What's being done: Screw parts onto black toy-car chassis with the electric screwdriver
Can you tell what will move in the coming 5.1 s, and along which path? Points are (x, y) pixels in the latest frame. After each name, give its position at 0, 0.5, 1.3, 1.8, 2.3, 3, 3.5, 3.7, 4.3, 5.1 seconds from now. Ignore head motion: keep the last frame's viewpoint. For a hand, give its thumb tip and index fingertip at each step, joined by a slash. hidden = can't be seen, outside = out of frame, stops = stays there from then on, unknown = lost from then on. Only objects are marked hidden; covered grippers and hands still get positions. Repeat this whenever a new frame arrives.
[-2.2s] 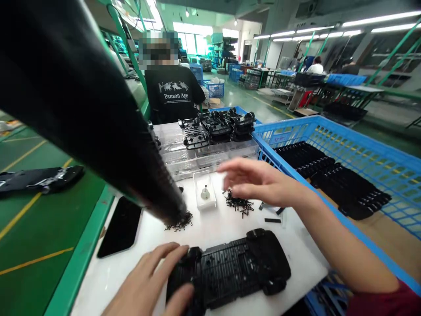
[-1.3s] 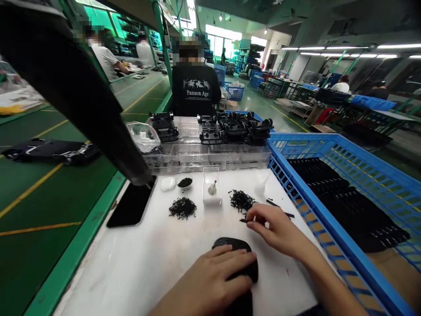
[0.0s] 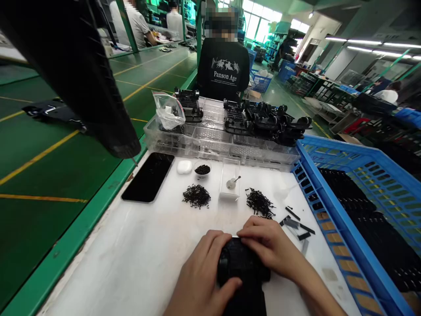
black toy-car chassis: (243, 281) (243, 283) (242, 282) (240, 288) (240, 287) (239, 287) (237, 285) (238, 283) (238, 283) (231, 284)
white glue bottle with needle tip: (282, 193) (282, 193) (288, 200) (298, 247) (288, 241) (286, 240) (297, 247) (307, 249) (300, 246) (297, 192)
left hand: (230, 277)/(236, 245) (228, 278)/(233, 237) (227, 276)/(231, 232) (233, 276)/(231, 230) (232, 278)/(231, 229) (233, 279)/(234, 229) (232, 280)/(233, 230) (232, 277)/(233, 230) (228, 279)/(232, 230) (222, 271)/(224, 227)
right hand: (246, 238)/(234, 241) (246, 242)/(235, 243) (280, 198)/(286, 198) (302, 248)/(296, 254) (289, 244)/(286, 249) (286, 243)/(287, 250) (299, 251)/(299, 257) (312, 253)/(308, 260) (303, 250)/(305, 256) (289, 192)/(305, 187)

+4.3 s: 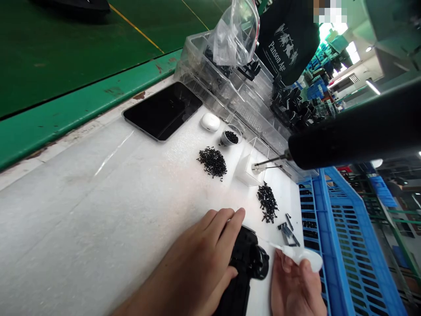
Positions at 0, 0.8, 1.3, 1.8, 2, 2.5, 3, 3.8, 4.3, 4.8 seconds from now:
black toy-car chassis: (241, 274) (236, 274) (235, 259) (229, 265) (231, 262) (231, 258) (231, 259) (232, 262) (235, 258) (234, 258)
white glue bottle with needle tip: (302, 257) (315, 205) (293, 199) stops
thin metal applicator stick: (271, 168) (271, 168) (288, 185) (311, 209) (269, 222) (265, 218) (288, 213) (281, 168) (270, 216) (270, 214)
left hand: (222, 262)/(250, 216) (220, 253)/(247, 209) (214, 232)/(231, 191) (218, 232)/(228, 189) (219, 234)/(228, 191) (219, 234)/(228, 191) (216, 236)/(230, 193) (217, 232)/(233, 194) stops
right hand: (302, 261)/(299, 266) (306, 202)/(319, 204) (318, 198)/(334, 189) (309, 210)/(312, 205) (268, 223)/(267, 220) (262, 218)/(260, 217) (293, 215)/(292, 211) (288, 169)/(283, 173) (274, 219)/(270, 217) (277, 217)/(273, 216)

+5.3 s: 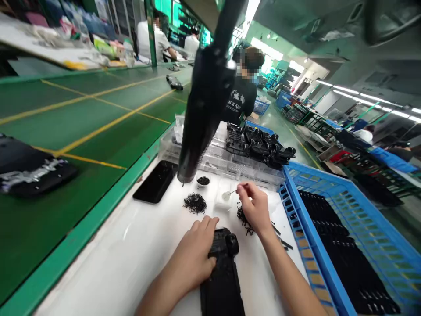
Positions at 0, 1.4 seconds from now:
left hand: (207, 256)/(220, 224) (215, 223)/(216, 217)
right hand: (241, 187)/(238, 191) (224, 224)/(223, 227)

